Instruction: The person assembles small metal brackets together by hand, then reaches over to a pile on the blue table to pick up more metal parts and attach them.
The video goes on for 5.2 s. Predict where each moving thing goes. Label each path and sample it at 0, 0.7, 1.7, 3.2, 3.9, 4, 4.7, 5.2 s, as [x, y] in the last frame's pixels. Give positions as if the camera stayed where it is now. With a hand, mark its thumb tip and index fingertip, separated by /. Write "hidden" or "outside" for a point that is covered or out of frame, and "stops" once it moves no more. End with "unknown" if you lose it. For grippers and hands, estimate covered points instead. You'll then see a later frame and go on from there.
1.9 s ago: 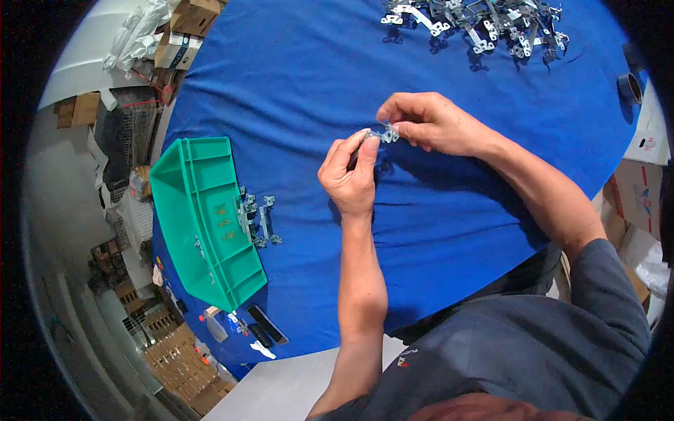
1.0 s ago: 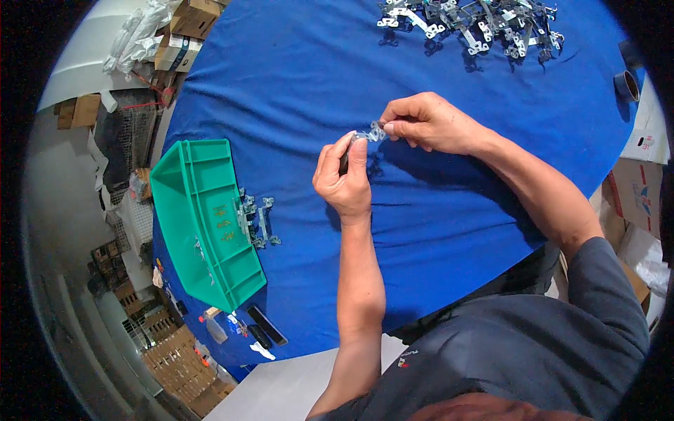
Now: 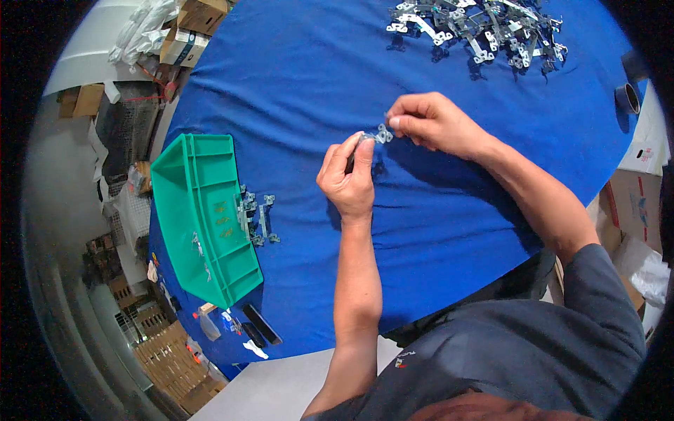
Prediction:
silver metal bracket: [372, 137] [377, 134] [377, 128] [381, 127] [392, 131] [395, 130] [377, 126] [391, 130]
left hand: [372, 139]/[365, 133] [371, 136]/[362, 132] [371, 132]/[364, 128] [373, 130]/[368, 128] [387, 135]/[381, 128] [389, 135]/[383, 128] [372, 130]/[366, 126] [381, 135]/[378, 128]

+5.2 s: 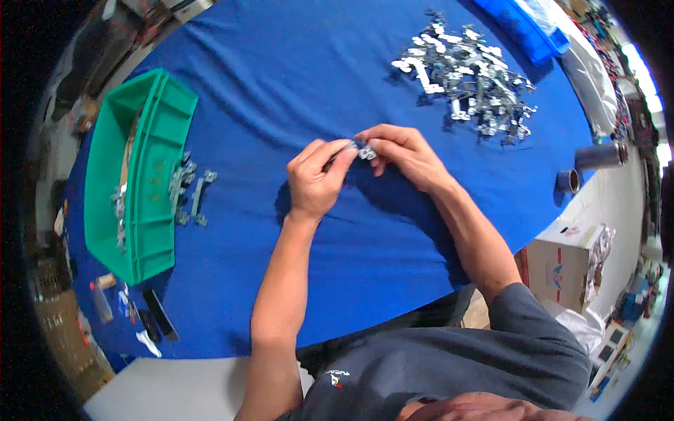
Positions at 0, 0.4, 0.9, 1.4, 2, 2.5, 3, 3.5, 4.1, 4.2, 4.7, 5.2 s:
right hand: [370, 140]/[357, 141] [371, 132]/[366, 139] [367, 148]/[361, 151] [370, 143]/[360, 144] [375, 130]/[371, 136] [370, 142]/[365, 145] [369, 143]/[363, 145] [372, 138]/[366, 144] [366, 145]/[364, 151] [367, 146]/[363, 150] [370, 139]/[362, 142] [368, 145]/[363, 150]

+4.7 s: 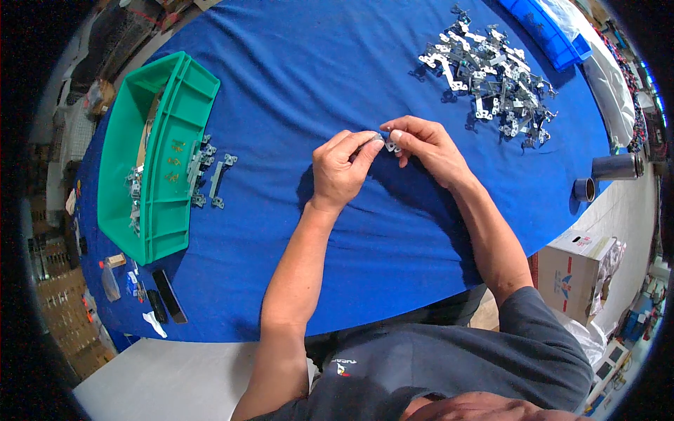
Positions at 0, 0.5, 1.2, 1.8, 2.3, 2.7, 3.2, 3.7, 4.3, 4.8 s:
silver metal bracket: [383, 140] [371, 132] [382, 139] [373, 132] [380, 137] [387, 144] [372, 132] [377, 135] [381, 144] [359, 135]
left hand: [377, 140]/[374, 133] [368, 132]/[363, 125] [378, 141]/[375, 135] [370, 134]/[365, 127] [374, 137]/[370, 131] [379, 143]/[377, 135] [369, 132]/[363, 126] [371, 136]/[367, 129] [375, 145]/[373, 136] [356, 136]/[353, 129]
right hand: [395, 132]/[385, 134] [392, 137]/[386, 141] [392, 133]/[383, 135] [392, 138]/[386, 143] [393, 136]/[384, 137] [399, 124]/[391, 130] [391, 139]/[386, 142] [392, 139]/[387, 142] [392, 134]/[382, 138] [383, 141]/[381, 145]

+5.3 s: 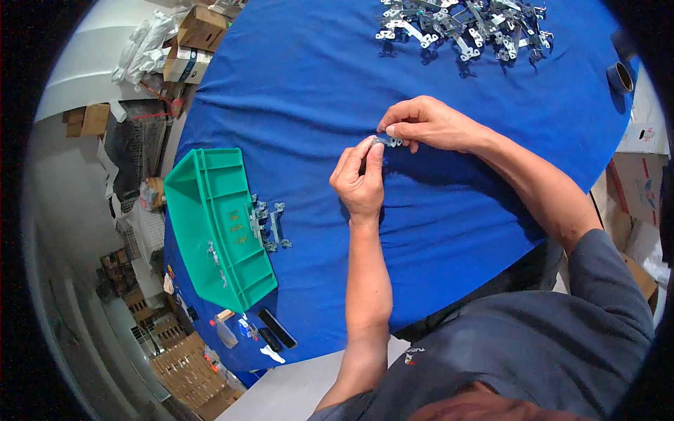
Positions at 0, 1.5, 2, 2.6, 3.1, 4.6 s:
silver metal bracket: [383, 140] [379, 143] [368, 140] [375, 138] [382, 139] [372, 131]
left hand: [378, 144]/[373, 136] [375, 146]/[370, 138] [363, 143]/[358, 137] [371, 141]/[367, 135] [374, 143]/[370, 136] [368, 136]/[362, 130]
right hand: [388, 128]/[386, 134] [384, 131]/[382, 137] [390, 136]/[391, 140] [390, 129]/[386, 132] [388, 116]/[391, 124] [396, 123]/[398, 127]

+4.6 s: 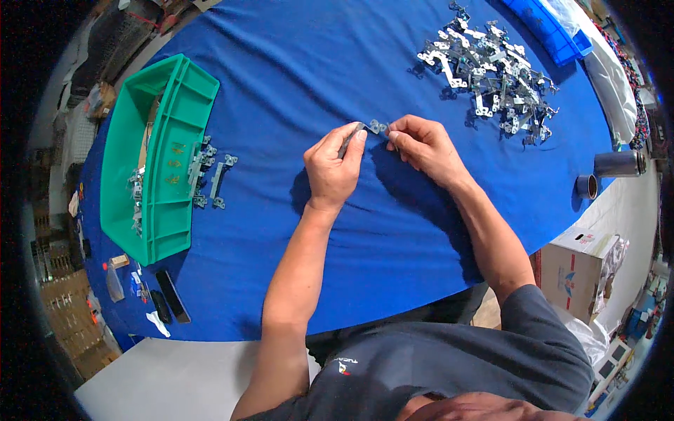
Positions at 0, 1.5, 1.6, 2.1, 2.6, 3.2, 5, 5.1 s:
left hand: [361, 130]/[357, 122] [364, 131]/[361, 126] [365, 132]/[362, 126] [374, 141]/[371, 130] [358, 129]/[359, 124] [360, 129]/[359, 122] [359, 129]/[361, 127] [361, 129]/[360, 121]

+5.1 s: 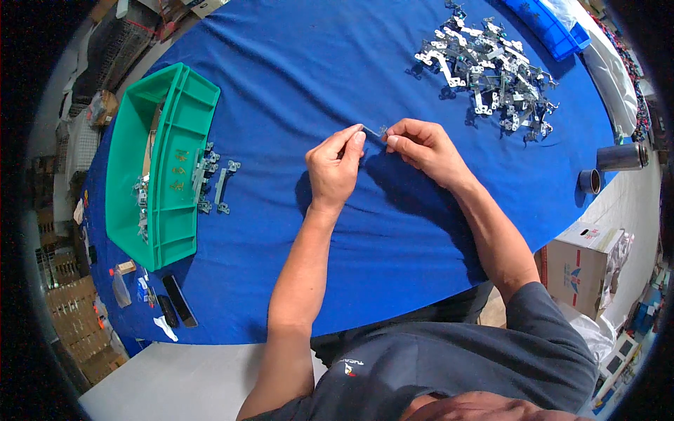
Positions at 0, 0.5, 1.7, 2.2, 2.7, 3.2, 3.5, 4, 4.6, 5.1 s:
silver metal bracket: [366, 131] [368, 142] [352, 140] [357, 136] [356, 141] [363, 135] [363, 131] [364, 132] [374, 139] [380, 147]
left hand: [362, 133]/[361, 125] [373, 141]/[371, 129] [322, 128]/[367, 118] [330, 122]/[344, 107] [345, 123]/[358, 117] [364, 134]/[360, 115] [363, 133]/[361, 119] [363, 135]/[362, 121] [375, 146]/[371, 123] [384, 153]/[378, 137]

